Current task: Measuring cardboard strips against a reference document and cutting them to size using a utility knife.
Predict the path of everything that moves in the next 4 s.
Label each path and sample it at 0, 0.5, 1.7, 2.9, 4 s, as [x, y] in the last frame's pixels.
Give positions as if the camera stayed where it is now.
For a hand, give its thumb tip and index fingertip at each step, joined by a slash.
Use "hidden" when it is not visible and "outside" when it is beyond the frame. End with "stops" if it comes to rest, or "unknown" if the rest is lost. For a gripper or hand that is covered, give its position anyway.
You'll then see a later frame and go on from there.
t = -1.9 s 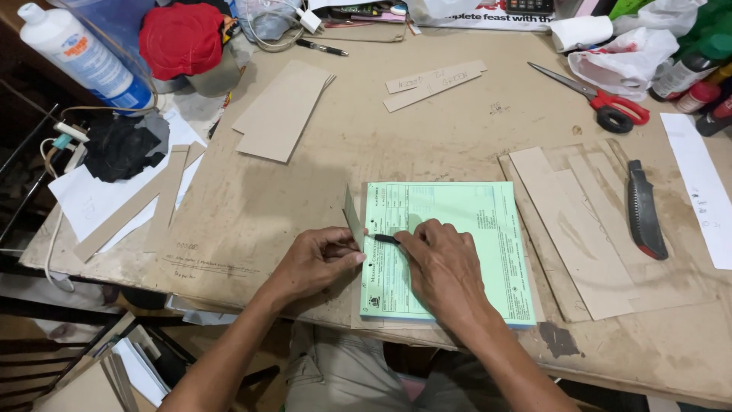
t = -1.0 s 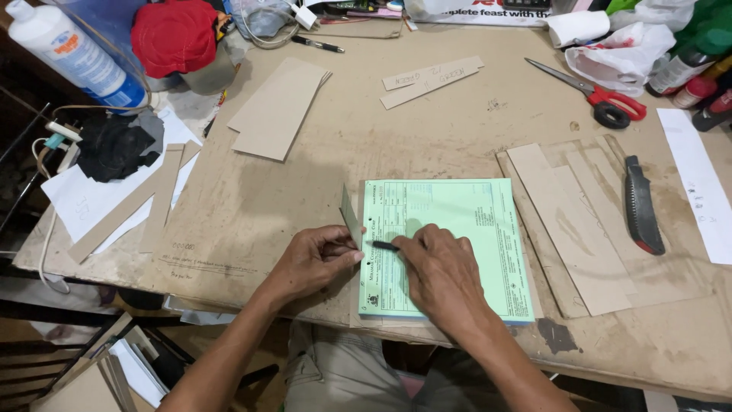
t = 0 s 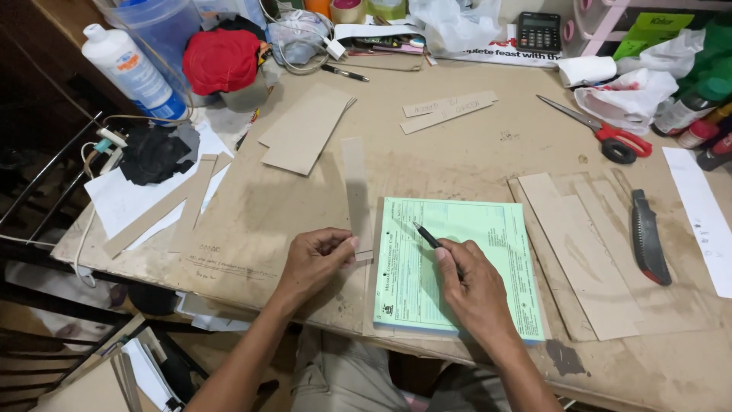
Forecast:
narrow marked cardboard strip: [357, 199] [374, 206] [375, 220] [372, 228] [370, 225]
pen with black grip and clear barrel: [437, 246] [436, 247] [437, 248] [521, 271] [399, 251]
left hand: [356, 242]/[361, 241] [372, 258]/[371, 251] [378, 260]/[382, 240] [377, 266]/[378, 254] [375, 267]/[378, 246]
right hand: [439, 253]/[432, 248] [440, 253]/[431, 248] [443, 251]/[431, 247] [513, 271]/[525, 268] [416, 262]/[399, 251]

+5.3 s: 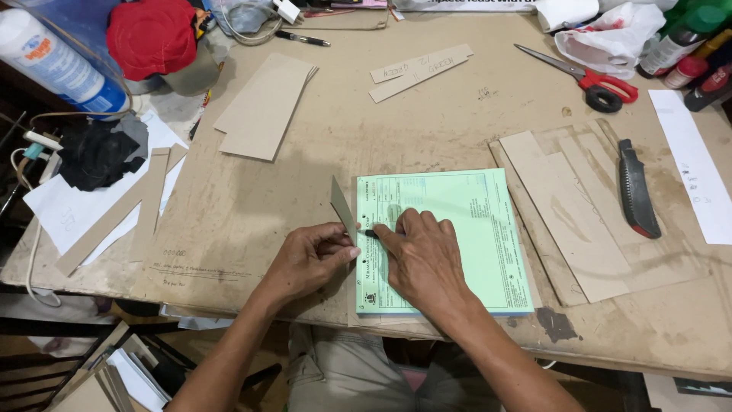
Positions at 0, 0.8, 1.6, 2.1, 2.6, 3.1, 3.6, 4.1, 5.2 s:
narrow marked cardboard strip: [343, 211] [344, 212] [311, 222] [369, 223] [430, 230] [428, 226] [426, 227] [435, 227] [534, 282]
pen with black grip and clear barrel: [375, 235] [374, 249] [664, 274] [649, 282] [495, 365] [497, 326] [479, 316] [699, 276] [683, 270]
stack of green printed forms: [440, 240] [440, 240] [440, 240] [440, 240] [440, 240] [440, 240] [440, 240] [440, 240] [433, 254]
left hand: [355, 254]/[357, 235] [356, 254]/[359, 234] [344, 278]/[366, 260] [372, 296]/[401, 276] [406, 297]/[428, 262] [405, 294]/[418, 255] [408, 295]/[425, 257] [409, 288]/[422, 252] [361, 260]/[351, 230]
right hand: [396, 246]/[377, 239] [399, 259]/[378, 250] [660, 271]/[662, 265] [632, 282]/[640, 256] [499, 354]/[476, 329] [469, 318]/[453, 299] [452, 308]/[439, 290] [687, 306]/[688, 252] [508, 293]/[516, 287]

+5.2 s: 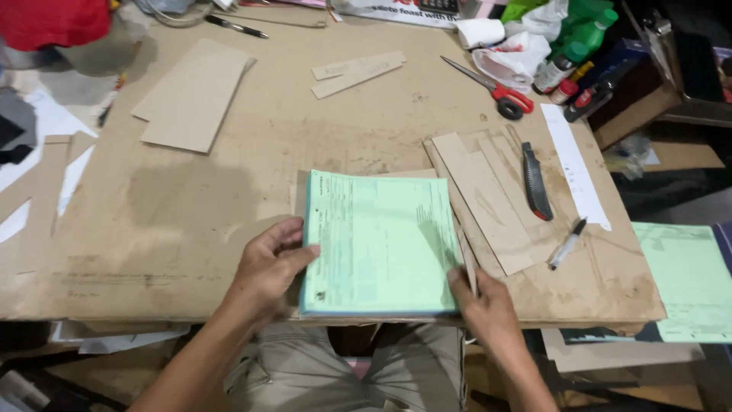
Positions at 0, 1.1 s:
stack of green printed forms: [381, 244] outside
left hand: [317, 251]/[302, 223] [423, 330]/[428, 294]
right hand: [448, 273]/[452, 268] outside

